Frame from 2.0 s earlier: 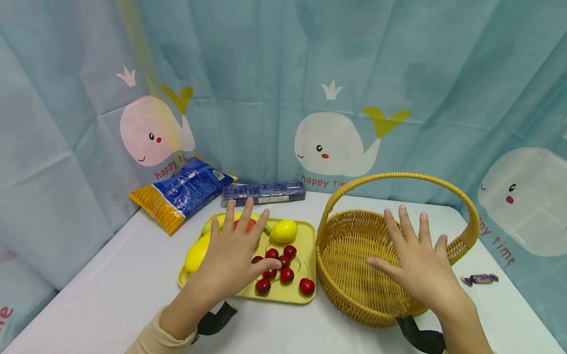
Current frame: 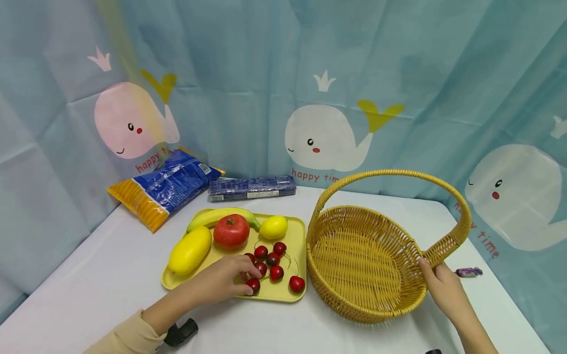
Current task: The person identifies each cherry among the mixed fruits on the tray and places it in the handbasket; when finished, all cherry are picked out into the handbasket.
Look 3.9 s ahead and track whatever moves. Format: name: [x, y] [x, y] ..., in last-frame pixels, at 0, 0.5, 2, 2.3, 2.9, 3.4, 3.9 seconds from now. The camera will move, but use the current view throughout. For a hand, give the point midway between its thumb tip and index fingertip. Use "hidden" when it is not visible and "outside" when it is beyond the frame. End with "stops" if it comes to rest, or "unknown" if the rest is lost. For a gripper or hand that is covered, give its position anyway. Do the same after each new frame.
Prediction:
red cherry: [253, 286] [253, 286] [353, 266] [353, 271] [351, 285] stops
left hand: [252, 290] [251, 292] [349, 272] [350, 280] [350, 280] [303, 267] [294, 284]

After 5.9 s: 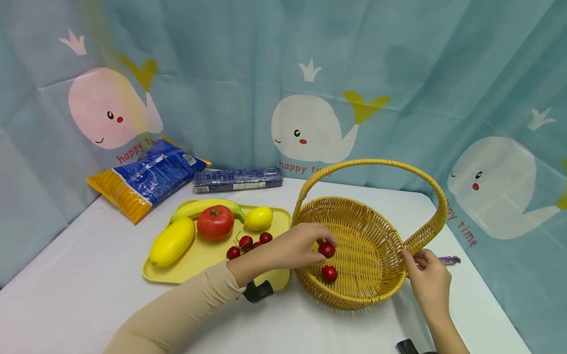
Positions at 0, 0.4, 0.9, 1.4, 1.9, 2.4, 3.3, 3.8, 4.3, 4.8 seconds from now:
red cherry: [327, 250] [333, 254] [331, 261] stops
red cherry: hidden hidden hidden [262, 263] [262, 263] [263, 263] [271, 257] [304, 249] [329, 244] [328, 246]
left hand: [326, 255] [330, 259] [329, 263] [322, 256] [261, 252] [261, 264] [269, 262] [303, 255] [329, 251] [327, 250]

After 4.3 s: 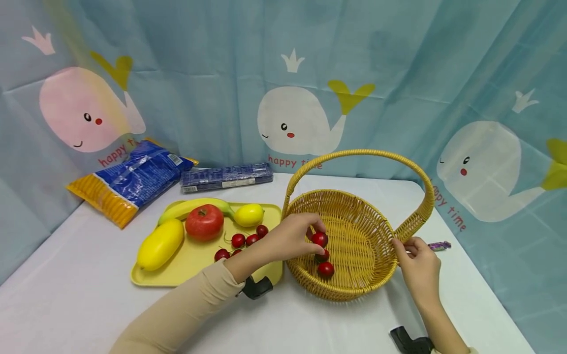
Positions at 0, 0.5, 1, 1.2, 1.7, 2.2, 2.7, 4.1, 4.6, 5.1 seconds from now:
red cherry: [320, 239] [320, 240] [316, 245] [315, 246] stops
red cherry: [221, 256] [221, 256] [221, 256] [221, 256] [223, 256] [225, 256] [227, 255] [268, 243] [311, 249] [316, 256]
left hand: [320, 246] [319, 244] [313, 247] [318, 245] [296, 244] [240, 252] [236, 261] [269, 249] [312, 256] [316, 264]

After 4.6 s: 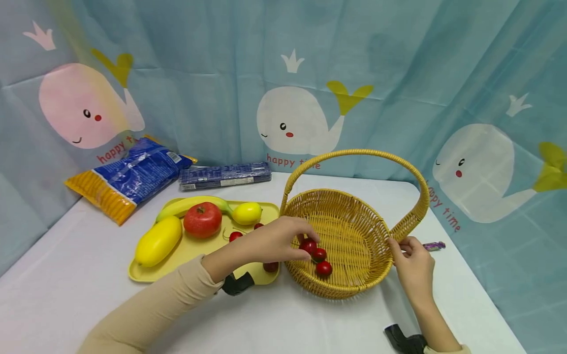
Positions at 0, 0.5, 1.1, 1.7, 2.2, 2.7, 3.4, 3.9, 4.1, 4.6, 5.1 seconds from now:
red cherry: [308, 247] [313, 254] [314, 260] stops
dark red cherry: [270, 265] [270, 265] [270, 265] [270, 265] [270, 265] [270, 259] [268, 260] [264, 260] [281, 259] [333, 262] [345, 270]
left hand: [309, 254] [313, 262] [309, 268] [313, 262] [282, 252] [268, 263] [265, 266] [265, 267] [281, 269] [331, 268] [344, 278]

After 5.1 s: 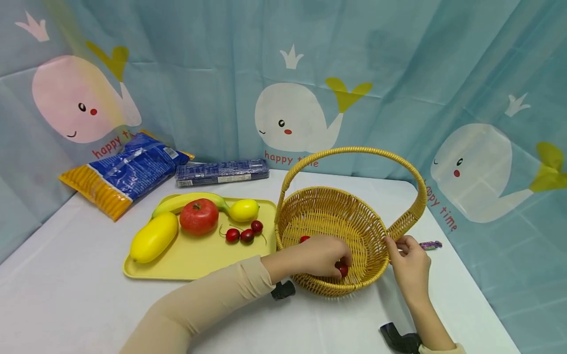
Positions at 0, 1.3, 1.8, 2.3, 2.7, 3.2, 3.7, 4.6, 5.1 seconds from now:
red cherry: [232, 236] hidden [232, 235] [233, 238] [233, 241] [250, 242] [294, 250] [341, 249] [342, 254]
left hand: [340, 276] [258, 239] [233, 238] [231, 240] [232, 245] [250, 248] [295, 257] [342, 252] [341, 257]

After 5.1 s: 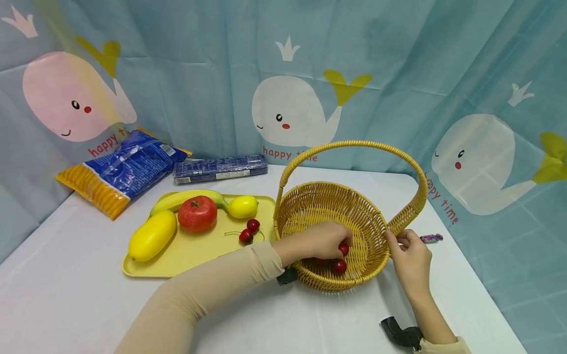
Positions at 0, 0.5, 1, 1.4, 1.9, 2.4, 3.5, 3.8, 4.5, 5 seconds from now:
dark red cherry: [245, 236] [245, 236] [245, 236] [246, 236] [246, 237] [247, 239] [282, 236] [306, 235] [329, 234] [331, 242]
left hand: [341, 253] [339, 254] [336, 245] [276, 239] [243, 235] [243, 242] [279, 239] [304, 238] [328, 236] [329, 245]

